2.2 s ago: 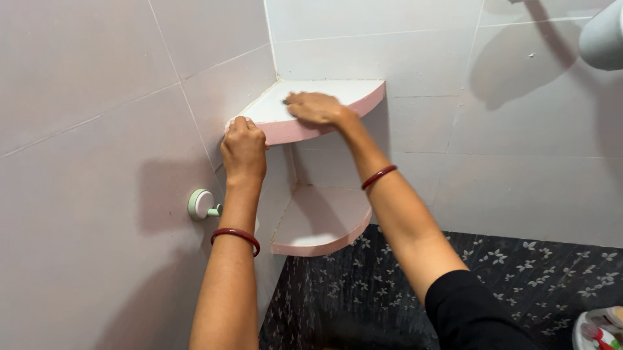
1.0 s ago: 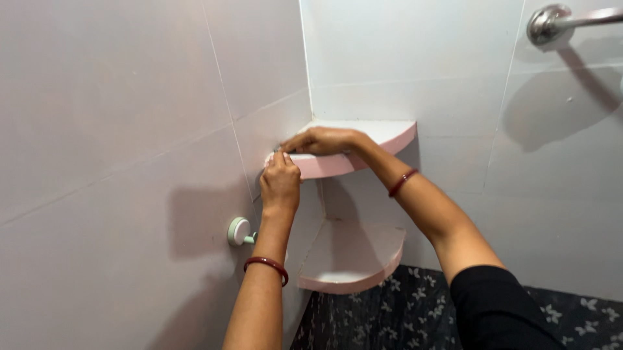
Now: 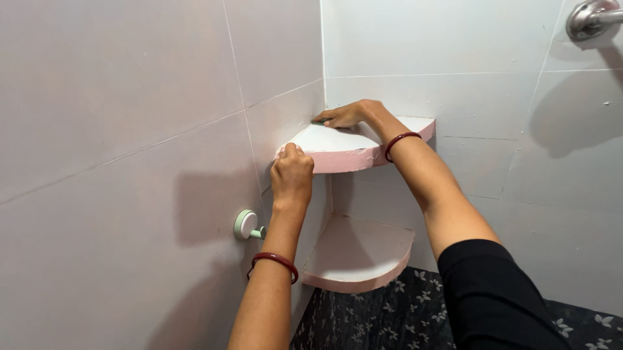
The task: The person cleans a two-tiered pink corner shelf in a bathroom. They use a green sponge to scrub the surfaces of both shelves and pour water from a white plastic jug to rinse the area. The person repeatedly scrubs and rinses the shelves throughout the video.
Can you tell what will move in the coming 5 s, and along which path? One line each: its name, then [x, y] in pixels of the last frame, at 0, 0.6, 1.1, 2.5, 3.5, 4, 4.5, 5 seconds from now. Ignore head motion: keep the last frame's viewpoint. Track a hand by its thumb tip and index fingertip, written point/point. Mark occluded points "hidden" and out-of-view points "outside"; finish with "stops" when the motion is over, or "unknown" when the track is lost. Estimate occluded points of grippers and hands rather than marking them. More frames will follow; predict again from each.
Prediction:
green scrub sponge: [321, 122] [392, 121] [357, 123] [358, 157] [407, 156] [310, 265] [367, 265] [326, 268]
left hand: [303, 169]/[297, 158] [306, 168]/[298, 157] [303, 167]/[297, 159] [305, 167]/[294, 154] [299, 203]/[306, 179] [313, 294]/[310, 271] [307, 303]/[303, 291] [321, 288]/[312, 269]
right hand: [323, 127]/[314, 122] [409, 121]/[386, 117] [361, 126]/[353, 123] [351, 165]/[354, 148] [404, 164]/[399, 149] [319, 277]/[312, 256] [366, 274]/[360, 258] [319, 283]/[313, 264]

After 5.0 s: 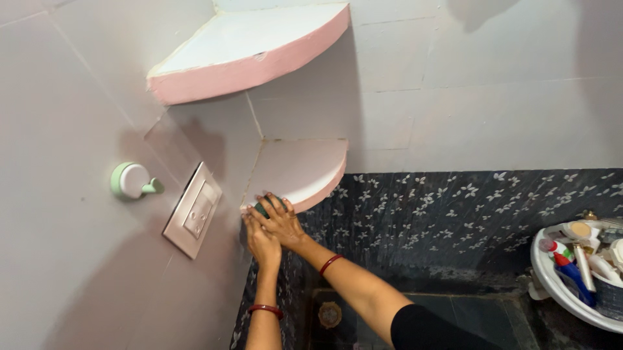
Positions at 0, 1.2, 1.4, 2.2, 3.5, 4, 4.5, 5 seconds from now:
green scrub sponge: [267, 206] [307, 175] [275, 188] [296, 155] [336, 153] [461, 107] hidden hidden
left hand: [266, 227]/[253, 211] [279, 203]/[250, 204] [279, 208]/[259, 200] [270, 211]/[263, 209] [264, 208]/[263, 208] [269, 209]/[263, 208] [272, 212]/[266, 211] [368, 209]/[353, 166]
right hand: [263, 223]/[251, 206] [304, 187]/[303, 181] [281, 196]/[273, 186] [286, 167]/[288, 154] [334, 156]/[339, 151] [490, 93]/[469, 88] outside [616, 43]/[598, 45]

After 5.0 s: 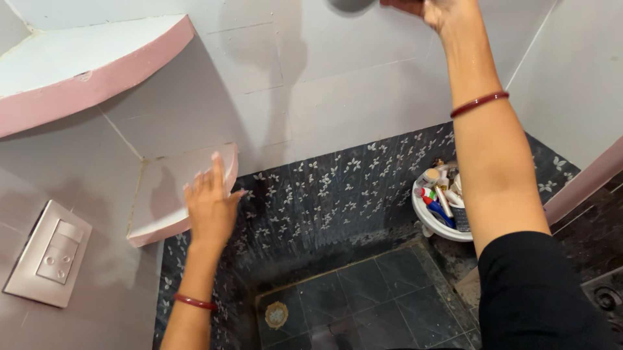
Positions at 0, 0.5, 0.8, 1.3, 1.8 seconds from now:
white plastic jug: [351, 5] [311, 226] [308, 294] [285, 234] [242, 277]
left hand: [243, 195]/[213, 158] [308, 248]/[298, 231] [308, 267]/[296, 262] [271, 209]/[259, 224] [227, 261]/[214, 273]
right hand: [377, 16]/[371, 19] [334, 213]/[334, 219] [324, 235]/[317, 239] [292, 214]/[290, 216] [290, 170]/[302, 176]

